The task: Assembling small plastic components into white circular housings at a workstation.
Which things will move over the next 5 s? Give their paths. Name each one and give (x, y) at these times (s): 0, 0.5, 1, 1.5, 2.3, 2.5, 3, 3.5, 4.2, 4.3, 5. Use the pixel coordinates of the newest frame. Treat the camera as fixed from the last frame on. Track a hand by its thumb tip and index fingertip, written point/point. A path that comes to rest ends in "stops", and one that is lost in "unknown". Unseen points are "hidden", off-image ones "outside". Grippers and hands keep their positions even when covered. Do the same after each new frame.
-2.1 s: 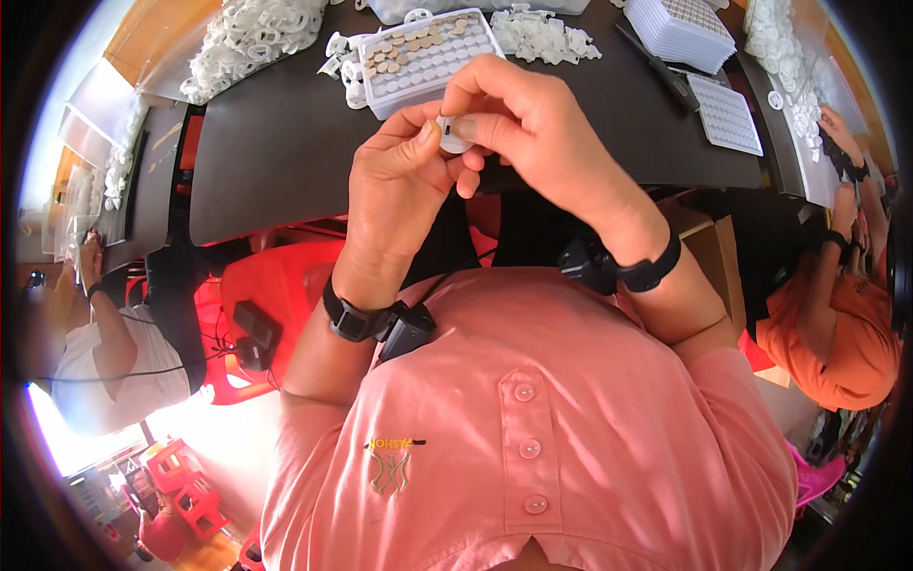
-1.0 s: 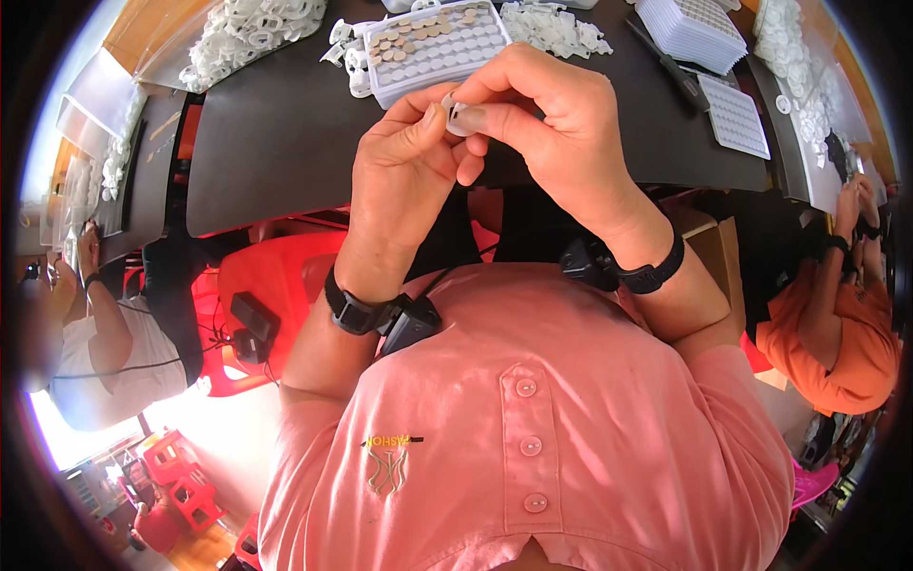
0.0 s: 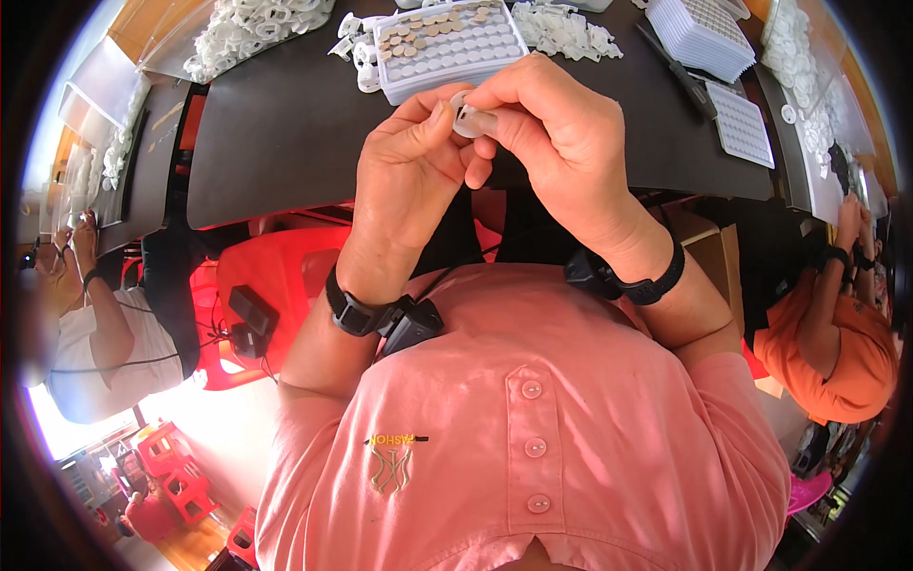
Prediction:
white round plastic battery housing: (469, 116) (474, 119) (478, 125) (480, 132) (467, 124) (473, 125) (485, 124) (477, 119) (485, 127) (485, 129) (493, 130)
small white plastic battery cover: (472, 113) (479, 116) (481, 119) (484, 126) (471, 120) (477, 121) (488, 120) (481, 115) (490, 123) (490, 125) (498, 126)
left hand: (434, 100)/(472, 92) (442, 106)/(473, 94) (445, 111)/(472, 101) (451, 121)/(476, 106) (429, 118)/(459, 98) (438, 122)/(467, 98) (455, 120)/(478, 105) (450, 120)/(471, 96) (456, 127)/(476, 102) (457, 129)/(475, 103) (465, 129)/(480, 108)
right hand: (491, 108)/(481, 111) (490, 107)/(487, 106) (477, 118)/(484, 108) (485, 119)/(477, 95) (469, 129)/(485, 119) (474, 126)/(492, 123) (489, 117)/(499, 123) (492, 124)/(509, 108) (498, 131)/(509, 116) (499, 133)/(509, 116) (496, 124)/(509, 115)

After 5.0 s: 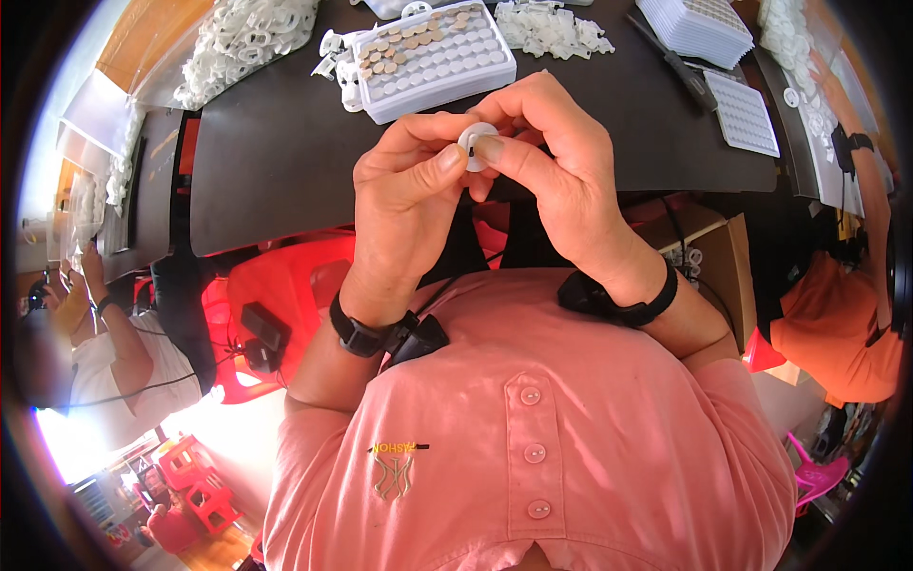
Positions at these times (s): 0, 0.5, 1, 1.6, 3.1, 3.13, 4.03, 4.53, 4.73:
white round plastic battery housing: (479, 147) (465, 140) (472, 139) (461, 133) (473, 134) (473, 134) (480, 135) stops
small white plastic battery cover: (484, 143) (469, 136) (475, 135) (464, 130) (480, 130) stops
left hand: (450, 148)/(465, 124) (439, 135)/(460, 116) (438, 131)/(460, 111) (427, 133)/(453, 107) (438, 123)/(469, 108) (438, 123)/(469, 107) (450, 118)/(479, 111) (452, 123)/(477, 115) (446, 123)/(471, 113)
right hand: (482, 141)/(495, 130) (471, 134)/(485, 139) (466, 134)/(488, 133) (479, 135)/(483, 117) (493, 124)/(495, 126) (493, 124)/(495, 127) (495, 124)/(497, 129) (498, 126)/(496, 122) (493, 133)/(485, 127)

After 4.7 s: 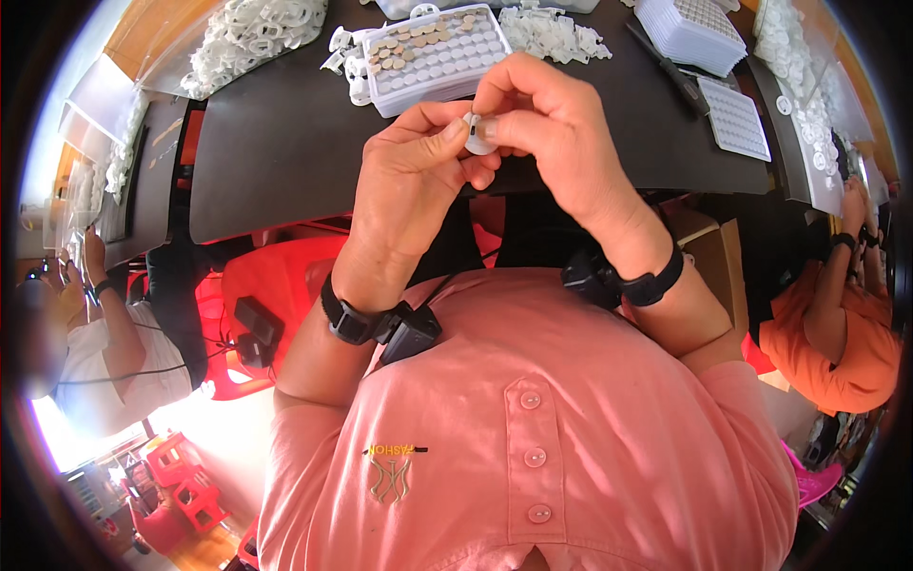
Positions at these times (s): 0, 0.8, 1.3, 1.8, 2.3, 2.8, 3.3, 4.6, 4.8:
left hand: (451, 117)/(474, 109) (433, 122)/(463, 109) (447, 136)/(468, 116) (443, 137)/(467, 118) (439, 130)/(463, 111) (443, 140)/(468, 118) (435, 139)/(461, 107) (429, 146)/(452, 101) (447, 145)/(463, 110)
right hand: (495, 127)/(488, 122) (477, 124)/(487, 103) (480, 131)/(496, 112) (477, 136)/(497, 127) (474, 127)/(499, 135) (480, 136)/(493, 124) (481, 145)/(504, 128) (499, 140)/(507, 129) (499, 138)/(504, 126)

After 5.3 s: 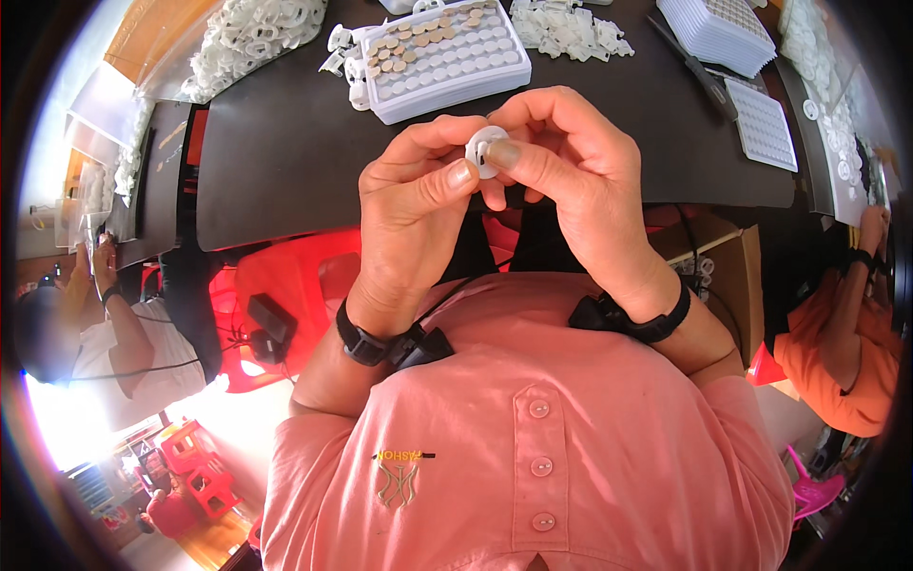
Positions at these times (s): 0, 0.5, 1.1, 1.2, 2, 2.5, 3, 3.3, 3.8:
white round plastic battery housing: (488, 151) (487, 148) (489, 150) (490, 149) (489, 153) (447, 144) (484, 143) (471, 146) (485, 152)
small white plastic battery cover: (491, 147) (489, 143) (492, 145) (495, 145) (509, 148) (739, 189) hidden hidden hidden
left hand: (463, 170)/(474, 121) (464, 150)/(481, 122) (464, 155)/(482, 126) (463, 159)/(483, 129) (457, 155)/(481, 126) (407, 151)/(452, 116) (442, 139)/(475, 113) (432, 143)/(466, 117) (451, 147)/(481, 124)
right hand: (498, 142)/(506, 139) (487, 137)/(507, 140) (494, 153)/(506, 146) (498, 150)/(509, 136) (518, 156)/(528, 150) (747, 201)/(742, 191) (755, 248)/(758, 232) (641, 48)/(636, 38) (630, 55)/(628, 47)

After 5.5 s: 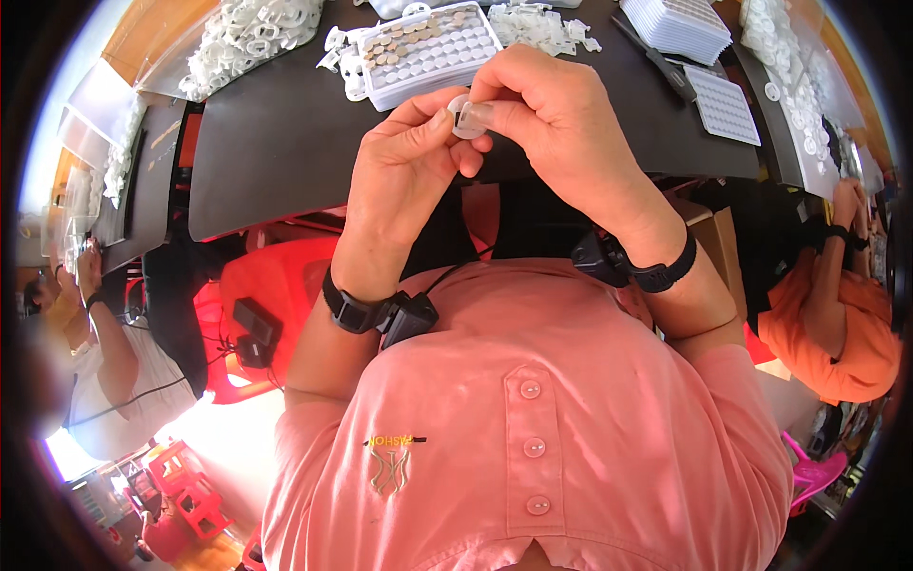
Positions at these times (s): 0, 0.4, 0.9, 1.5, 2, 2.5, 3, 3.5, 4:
white round plastic battery housing: (466, 117) (463, 117) (463, 118) (467, 119) (456, 113) (452, 110) (483, 97) (581, 82) (581, 88)
small white plastic battery cover: (472, 114) (469, 114) (468, 113) (470, 113) (459, 110) (454, 107) (487, 96) (584, 80) (585, 86)
right hand: (483, 108)/(487, 107) (484, 110)/(480, 106) (467, 110)/(465, 101) (470, 111)/(456, 100) (460, 113)/(460, 83) (451, 104)/(445, 79) (485, 97)/(500, 93) (590, 83)/(594, 79) (585, 87)/(588, 83)

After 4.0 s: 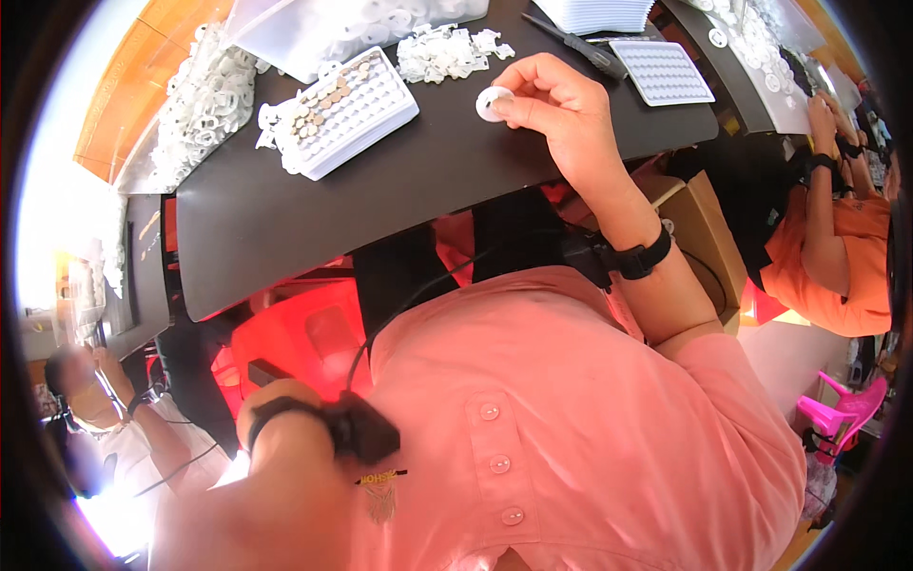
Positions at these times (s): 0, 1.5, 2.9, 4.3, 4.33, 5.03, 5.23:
white round plastic battery housing: (495, 104) (426, 163) (414, 157) (397, 182) (399, 183) (413, 148) (414, 149)
small white plastic battery cover: (498, 101) (426, 157) (417, 152) (400, 176) (402, 176) (416, 142) (413, 144)
left hand: outside (409, 169)/(411, 157) (390, 171)/(404, 136) (370, 191)/(392, 162) (371, 194)/(392, 165) (403, 164)/(407, 136) (392, 165)/(392, 140)
right hand: (498, 103)/(501, 96) (431, 156)/(434, 153) (419, 146)/(420, 144) (411, 170)/(403, 163) (411, 171)/(404, 164) (423, 145)/(428, 134) (424, 154)/(427, 140)

